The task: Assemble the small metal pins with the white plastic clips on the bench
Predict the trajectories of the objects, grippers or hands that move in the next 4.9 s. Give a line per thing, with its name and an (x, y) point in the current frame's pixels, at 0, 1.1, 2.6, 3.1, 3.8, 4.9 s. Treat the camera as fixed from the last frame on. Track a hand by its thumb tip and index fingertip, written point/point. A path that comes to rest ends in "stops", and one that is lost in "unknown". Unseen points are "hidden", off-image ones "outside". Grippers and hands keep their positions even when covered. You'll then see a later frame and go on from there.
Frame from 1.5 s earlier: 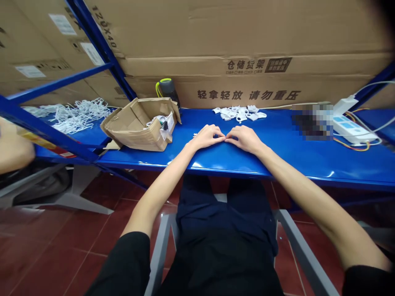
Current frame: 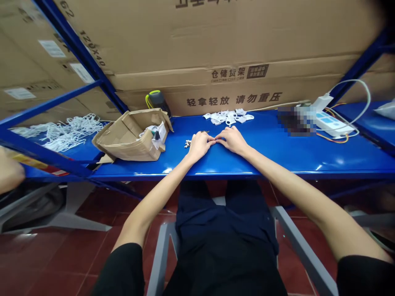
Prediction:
left hand: (215, 141)/(217, 140) (205, 138)/(204, 139) (209, 152)/(209, 154) (214, 150)/(214, 151) (217, 143)/(216, 143) (213, 142)/(213, 143)
right hand: (217, 140)/(215, 141) (223, 137)/(221, 138) (211, 150)/(206, 151) (214, 143)/(208, 144) (218, 143)/(218, 144) (214, 143)/(214, 143)

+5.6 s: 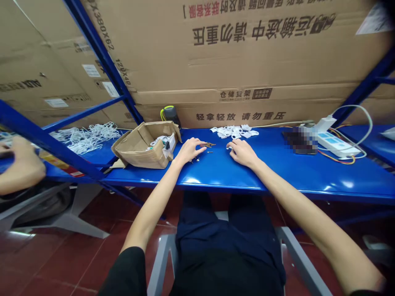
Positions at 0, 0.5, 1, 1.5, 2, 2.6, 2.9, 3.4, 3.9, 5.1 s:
brass pin with white clip: hidden hidden hidden hidden hidden hidden (196, 156) (207, 155) (214, 157) (221, 153)
brass pin with white clip: (198, 160) (208, 159) (220, 155) (222, 156) (220, 155) hidden hidden hidden hidden hidden
left hand: (206, 148)/(207, 145) (208, 159)/(206, 160) (220, 155)/(220, 156) (222, 158)/(222, 159) (220, 156)/(219, 158) (214, 152)/(212, 153) (197, 144)/(199, 142) (207, 156)/(206, 156) (213, 157)/(214, 154) (221, 153)/(222, 152)
right hand: (231, 150)/(227, 149) (224, 154)/(220, 153) (221, 156)/(221, 158) (224, 158)/(224, 159) (222, 158)/(220, 157) (230, 153)/(227, 154) (233, 148)/(228, 148) (226, 153)/(221, 154) (220, 154)/(215, 151) (223, 153)/(221, 153)

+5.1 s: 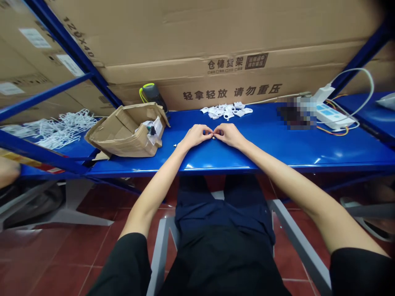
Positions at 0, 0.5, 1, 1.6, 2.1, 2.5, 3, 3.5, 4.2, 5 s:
brass pin with white clip: (175, 145) (175, 145) (175, 145) (175, 145) (189, 141) (200, 138) (214, 134) (215, 135) hidden hidden
left hand: (213, 135)/(214, 135) (208, 135)/(207, 135) (205, 132)/(205, 134) (213, 136)/(213, 137) (192, 131)/(193, 131) (190, 146)/(190, 146) (217, 136)/(216, 133) (216, 136)/(215, 131) (209, 136)/(211, 127) (208, 130)/(210, 130)
right hand: (215, 136)/(213, 136) (222, 132)/(218, 133) (212, 139)/(215, 139) (214, 137)/(213, 138) (223, 131)/(218, 129) (217, 135)/(214, 133) (215, 137)/(216, 136) (217, 136)/(215, 137) (219, 135)/(218, 136) (226, 124)/(224, 120)

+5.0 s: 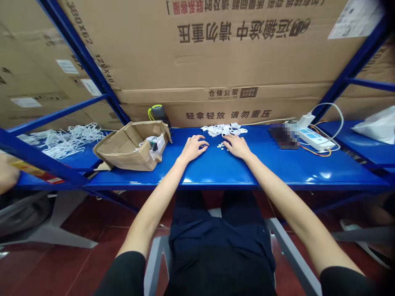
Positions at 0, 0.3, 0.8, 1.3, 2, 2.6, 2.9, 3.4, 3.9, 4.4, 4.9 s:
small brass pin: hidden hidden hidden hidden (200, 148) (213, 144) stops
left hand: (207, 146)/(209, 146) (202, 142)/(204, 144) (186, 136)/(189, 136) (189, 149)/(187, 149) (199, 148)/(199, 149) (211, 143)/(212, 145) (214, 144)/(214, 145) stops
right hand: (225, 142)/(222, 138) (223, 143)/(222, 141) (227, 138)/(224, 137) (231, 139)/(223, 139) (223, 148)/(222, 148) (218, 145)/(220, 146) (218, 146)/(218, 146) (219, 146)/(219, 146) (219, 145)/(219, 144) (218, 146)/(218, 144) (218, 146)/(217, 147)

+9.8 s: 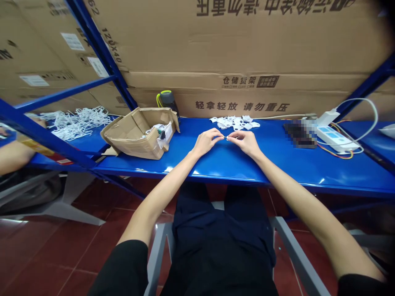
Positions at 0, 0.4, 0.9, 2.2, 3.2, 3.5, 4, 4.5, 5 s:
small brass pin: (224, 137) (225, 140) (224, 142) (220, 152) stops
small white plastic clip: (226, 137) (226, 140) (225, 142) (218, 152) stops
left hand: (224, 137)/(224, 139) (224, 139)/(225, 141) (223, 142)/(224, 143) (202, 137)/(204, 137) (220, 145)/(221, 144) (220, 145)/(220, 145) (219, 144)/(219, 146) (217, 140)/(217, 142) (217, 140)/(217, 142)
right hand: (226, 137)/(227, 139) (225, 139)/(226, 141) (224, 142)/(225, 143) (229, 140)/(228, 142) (223, 142)/(224, 145) (223, 144)/(223, 146) (228, 139)/(226, 141) stops

